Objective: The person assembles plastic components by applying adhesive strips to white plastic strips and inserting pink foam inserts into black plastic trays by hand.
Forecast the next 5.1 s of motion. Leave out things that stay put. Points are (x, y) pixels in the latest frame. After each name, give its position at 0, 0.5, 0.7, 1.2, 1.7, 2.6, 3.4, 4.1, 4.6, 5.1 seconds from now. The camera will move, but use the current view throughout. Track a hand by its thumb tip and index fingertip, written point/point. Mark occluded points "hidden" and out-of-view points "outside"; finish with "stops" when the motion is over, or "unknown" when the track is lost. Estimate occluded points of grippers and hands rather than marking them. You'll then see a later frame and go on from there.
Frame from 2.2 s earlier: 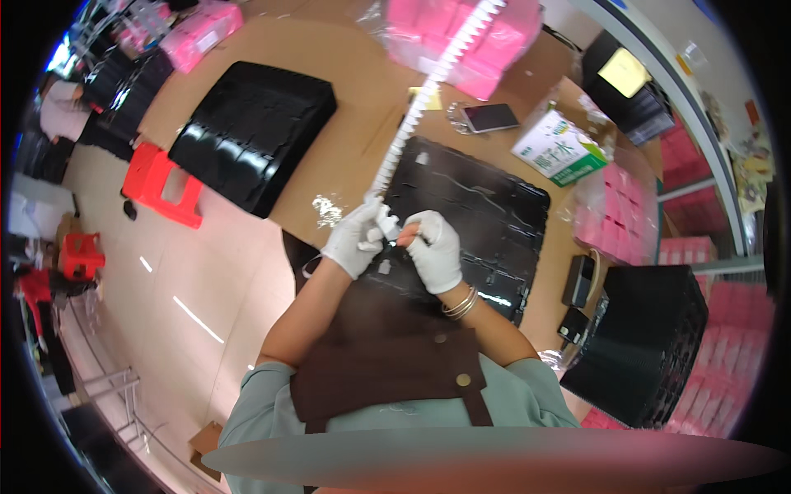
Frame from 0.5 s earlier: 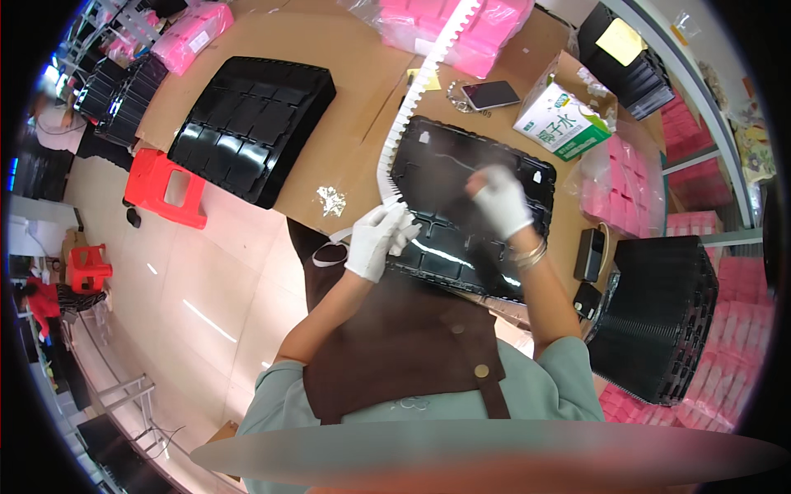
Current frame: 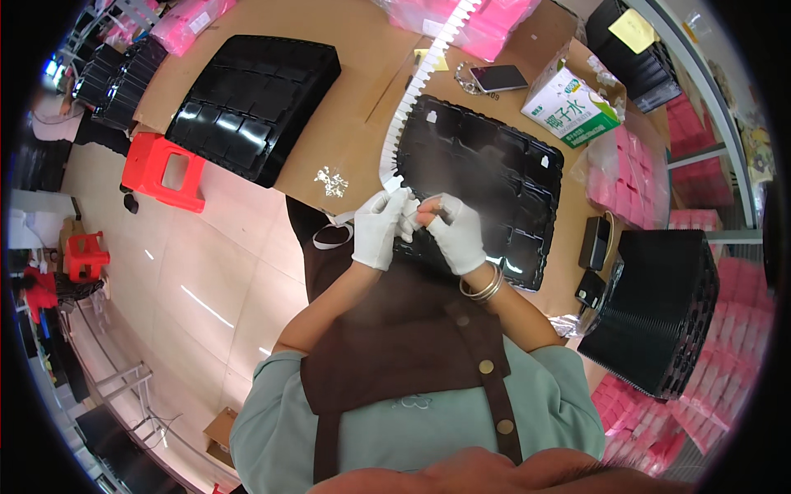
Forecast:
long white serrated label strip: (412, 93) (418, 99) (418, 100) (412, 108) (416, 96) (431, 61) (374, 50) (378, 53) (364, 101) (404, 114)
left hand: (404, 193)/(411, 199) (351, 179)/(360, 180) (374, 186)/(381, 191) (388, 197)/(390, 204) (389, 199)/(393, 206) (390, 205)/(393, 211) (323, 198)/(328, 199) (347, 146)/(347, 137) (331, 230)/(335, 231) (348, 234)/(350, 238)
right hand: (421, 217)/(423, 215) (535, 256)/(533, 256) (530, 263)/(532, 263) (532, 260)/(532, 259) (546, 217)/(544, 214) (560, 158)/(556, 157) (448, 116)/(443, 118) (419, 224)/(415, 224) (415, 229)/(414, 228) (414, 229)/(412, 230)

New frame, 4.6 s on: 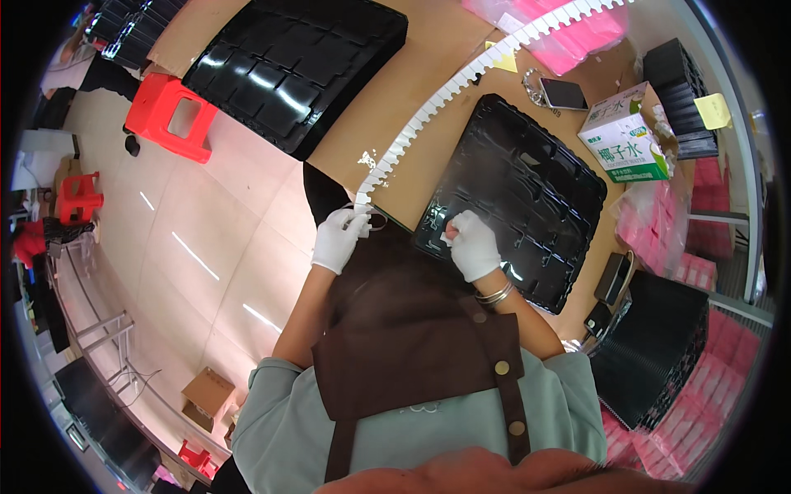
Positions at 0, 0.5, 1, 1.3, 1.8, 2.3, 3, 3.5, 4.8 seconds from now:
long white serrated label strip: (447, 91) (469, 109) (476, 112) (457, 98) (481, 109) (479, 108) (479, 108) (479, 108) (475, 89)
small white label tab: (446, 238) (446, 241) (445, 245) (445, 238) (446, 242) (448, 245) (468, 223) hidden hidden
left hand: (363, 217)/(366, 218) (371, 218)/(372, 222) (368, 218)/(372, 217) (369, 219)/(371, 218) (368, 217)/(359, 201) (341, 217)/(332, 206) (336, 211)/(335, 203) (355, 188)/(353, 181) (381, 160)/(387, 171)
right hand: (456, 233)/(455, 233) (454, 233)/(452, 234) (451, 237)/(450, 236) (449, 232)/(451, 231) (449, 238)/(448, 239) (447, 239)/(450, 239) (481, 212)/(482, 213) (662, 127)/(660, 125) (457, 229)/(454, 226)

